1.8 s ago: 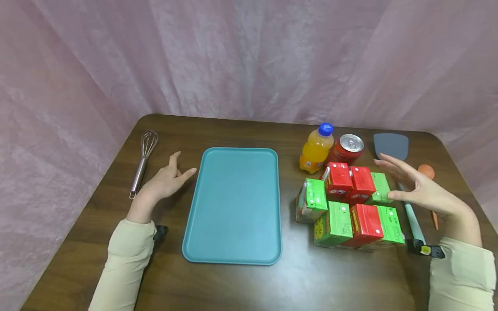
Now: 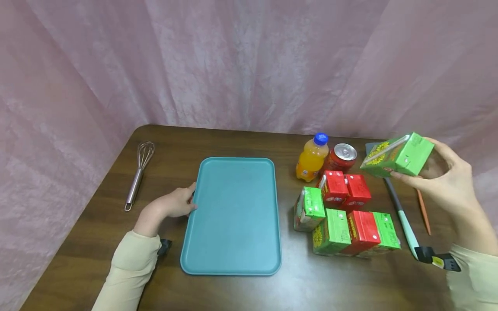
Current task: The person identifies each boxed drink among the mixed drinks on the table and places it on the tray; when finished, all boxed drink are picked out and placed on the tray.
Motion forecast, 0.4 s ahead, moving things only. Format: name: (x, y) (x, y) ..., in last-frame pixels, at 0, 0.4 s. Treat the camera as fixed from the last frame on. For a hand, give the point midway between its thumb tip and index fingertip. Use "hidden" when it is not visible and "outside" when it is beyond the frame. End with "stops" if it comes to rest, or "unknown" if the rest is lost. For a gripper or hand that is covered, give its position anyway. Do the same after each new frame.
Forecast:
green chrysanthemum tea carton: (398, 157) (376, 144)
right hand: (402, 160) (382, 149)

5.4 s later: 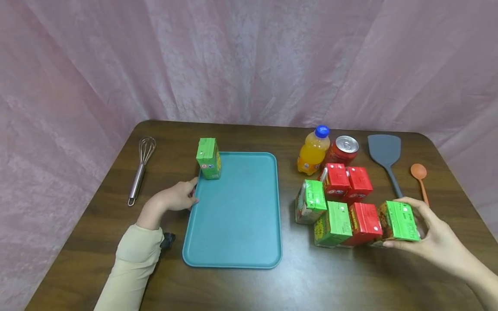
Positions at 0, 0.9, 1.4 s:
green soy milk carton: (396, 223) (410, 186) (341, 161)
right hand: (388, 222) (412, 183) (339, 151)

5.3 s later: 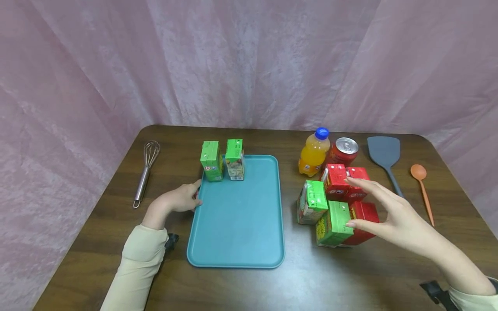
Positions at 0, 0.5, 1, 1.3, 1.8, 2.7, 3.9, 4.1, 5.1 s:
red drink carton: (362, 220) (362, 220) (364, 222) (373, 219) (381, 194) (291, 149) (260, 155) stops
right hand: (345, 204) (356, 217) (355, 221) (366, 219) (383, 193) (292, 140) (262, 145) (263, 146) (285, 155)

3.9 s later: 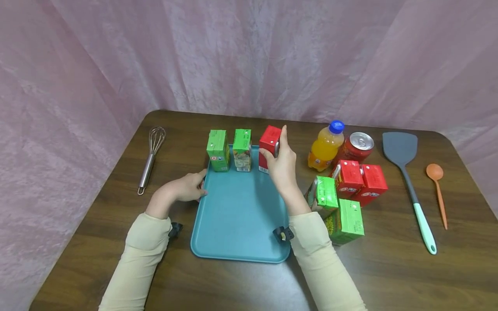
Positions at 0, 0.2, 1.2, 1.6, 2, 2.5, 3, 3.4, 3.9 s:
red drink carton: (372, 184) (372, 184) (372, 184) (372, 184) (372, 184) (375, 186) (389, 184) (421, 172) (356, 166)
right hand: (271, 137) (273, 139) (297, 150) (350, 166) (359, 178) (358, 181) (382, 176) (420, 164) (355, 151)

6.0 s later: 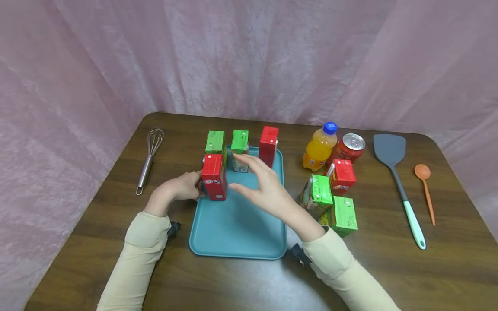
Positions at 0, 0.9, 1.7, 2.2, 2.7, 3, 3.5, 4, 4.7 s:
green chrysanthemum tea carton: (341, 217) (341, 217) (337, 218) (340, 221) (357, 218) (348, 200) (292, 168) (254, 176) (242, 178)
right hand: (230, 170) (326, 207) (336, 214) (338, 219) (357, 219) (354, 203) (296, 169) (248, 168) (236, 169)

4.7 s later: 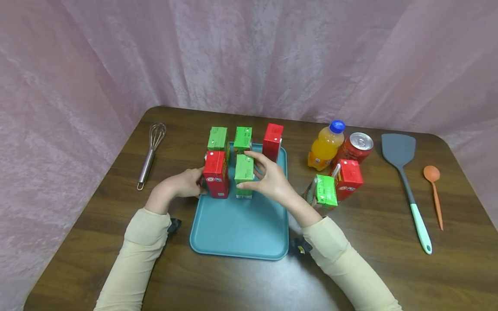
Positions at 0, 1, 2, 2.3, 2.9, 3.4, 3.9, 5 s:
red drink carton: (347, 180) (347, 180) (349, 177) (348, 178) (355, 176) (372, 163) (358, 146) (275, 176)
right hand: (238, 167) (320, 163) (344, 176) (344, 175) (353, 174) (376, 160) (364, 143) (272, 167)

